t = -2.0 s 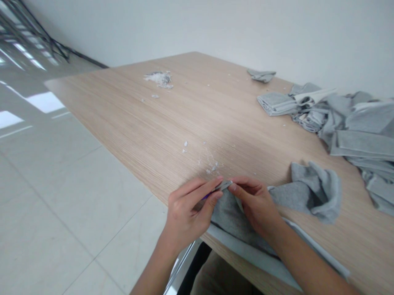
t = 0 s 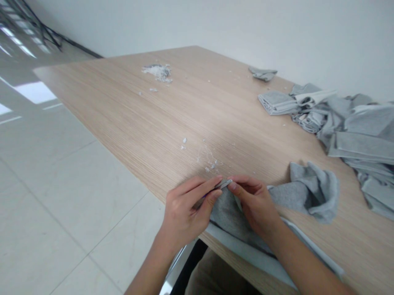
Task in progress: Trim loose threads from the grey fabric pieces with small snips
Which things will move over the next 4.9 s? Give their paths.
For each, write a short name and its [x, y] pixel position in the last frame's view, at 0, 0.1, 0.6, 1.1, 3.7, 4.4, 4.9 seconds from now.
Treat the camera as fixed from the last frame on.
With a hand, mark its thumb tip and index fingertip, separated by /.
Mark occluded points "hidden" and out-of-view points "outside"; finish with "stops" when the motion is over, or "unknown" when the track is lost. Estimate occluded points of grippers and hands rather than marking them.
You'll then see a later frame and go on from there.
purple-handled thread snips: [211, 192] [210, 192] [211, 192] [210, 191] hidden hidden [195, 162]
grey fabric piece with long bands: [241, 226] [242, 227] [242, 226] [241, 226] hidden outside outside

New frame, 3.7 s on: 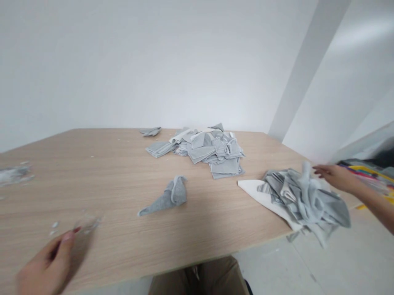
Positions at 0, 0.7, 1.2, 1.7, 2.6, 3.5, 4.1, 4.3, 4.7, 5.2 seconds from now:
purple-handled thread snips: hidden hidden [68, 242] [66, 247] [136, 197] [147, 195] [109, 152] [70, 146] [36, 138] [120, 190]
grey fabric piece with long bands: hidden [300, 197] [291, 188] stops
grey tapered fabric piece: [169, 197] [169, 197] [169, 197] [164, 199] [201, 188] [183, 202] [180, 185] [180, 172] [170, 187] [185, 222]

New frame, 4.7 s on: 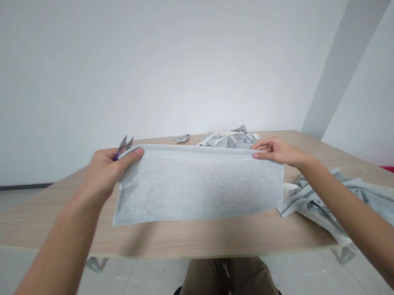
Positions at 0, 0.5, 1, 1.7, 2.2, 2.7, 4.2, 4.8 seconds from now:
purple-handled thread snips: [122, 149] [165, 185] [176, 198] [143, 256] [128, 285] [124, 293] hidden [224, 228]
grey tapered fabric piece: [200, 184] [213, 216] [213, 216] [213, 216] [213, 216] [213, 216] [213, 216] [216, 208]
left hand: [143, 153]/[138, 161] [176, 189]/[172, 190] [184, 196]/[186, 193] [154, 242]/[157, 235] [137, 268]/[148, 257] [133, 276]/[145, 265] unknown
right hand: [252, 158]/[251, 155] [242, 182]/[238, 179] [207, 200]/[207, 196] [193, 187]/[194, 190] [147, 204]/[140, 209] [142, 211]/[143, 211] [292, 223]/[279, 218] [261, 210]/[259, 200]

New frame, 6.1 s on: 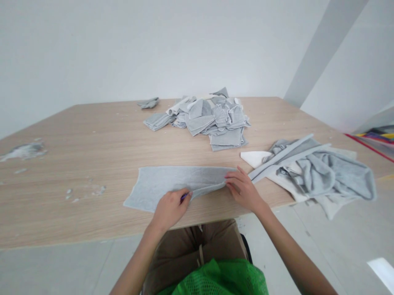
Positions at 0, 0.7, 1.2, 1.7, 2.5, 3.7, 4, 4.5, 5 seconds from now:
purple-handled thread snips: [185, 196] [215, 203] [215, 199] [217, 199] [216, 198] [215, 202] [215, 202] [216, 205] [212, 205]
grey tapered fabric piece: [179, 183] [184, 189] stops
left hand: [191, 194]/[190, 200] [217, 207]/[217, 195] [220, 199]/[218, 204] [223, 203]/[219, 200] [220, 199]/[221, 200] [220, 203]/[220, 207] [220, 203]/[218, 209] [218, 207]/[221, 200] [216, 206]/[219, 208]
right hand: [230, 185]/[223, 186] [234, 196]/[229, 197] [229, 206]/[227, 197] [233, 198]/[237, 205] [235, 199]/[231, 197] [234, 202]/[231, 194] [233, 202]/[231, 195] [234, 200]/[233, 201] [238, 198]/[236, 197]

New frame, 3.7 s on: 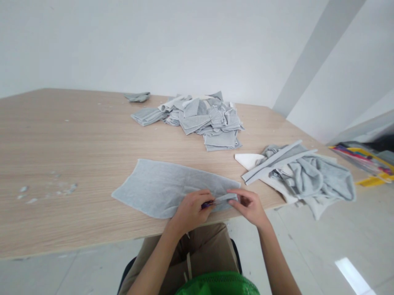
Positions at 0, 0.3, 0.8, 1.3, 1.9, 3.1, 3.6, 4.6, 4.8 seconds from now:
purple-handled thread snips: [209, 203] [210, 203] [210, 207] [207, 206] [207, 201] [207, 204] [218, 196] [217, 201] [216, 200]
grey tapered fabric piece: [174, 188] [175, 188] [175, 189] [175, 189] [176, 189] [200, 180] [205, 180] stops
left hand: [215, 204]/[214, 209] [216, 204]/[213, 211] [212, 209]/[216, 201] [211, 208]/[215, 210] [216, 199]/[210, 209] [215, 204]/[215, 206] [221, 199]/[223, 189] [215, 203]/[220, 194] [214, 203]/[219, 195]
right hand: [229, 203]/[227, 195] [228, 203]/[226, 196] [231, 200]/[229, 202] [234, 198]/[232, 198] [233, 198]/[234, 202] [232, 201]/[226, 201] [223, 207]/[222, 205] stops

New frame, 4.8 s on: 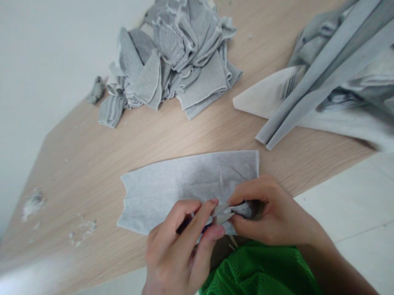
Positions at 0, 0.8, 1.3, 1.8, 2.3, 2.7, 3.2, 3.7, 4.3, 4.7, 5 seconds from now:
purple-handled thread snips: [211, 220] [209, 221] [173, 234] [100, 266] [66, 289] outside outside [63, 292] stops
grey tapered fabric piece: [188, 185] [187, 188] [162, 202] [108, 226] [63, 251] [51, 257] [47, 258] [57, 255] [75, 258] [77, 258] [75, 262]
left hand: [210, 224]/[216, 206] [209, 225]/[216, 208] [172, 241]/[181, 224] [101, 263]/[113, 246] [64, 284]/[79, 266] outside/[65, 282] [54, 294]/[70, 277] [57, 285]/[78, 270] [52, 286]/[77, 269] [51, 287]/[76, 269] [55, 287]/[71, 271]
right hand: [229, 219]/[229, 220] [227, 218]/[227, 220] [194, 230]/[199, 240] [113, 252]/[127, 255] [74, 274]/[79, 274] [62, 285]/[76, 280] [66, 285]/[75, 281] [65, 272]/[70, 265] [68, 267]/[72, 264] [67, 267]/[76, 262] [67, 269]/[74, 266]

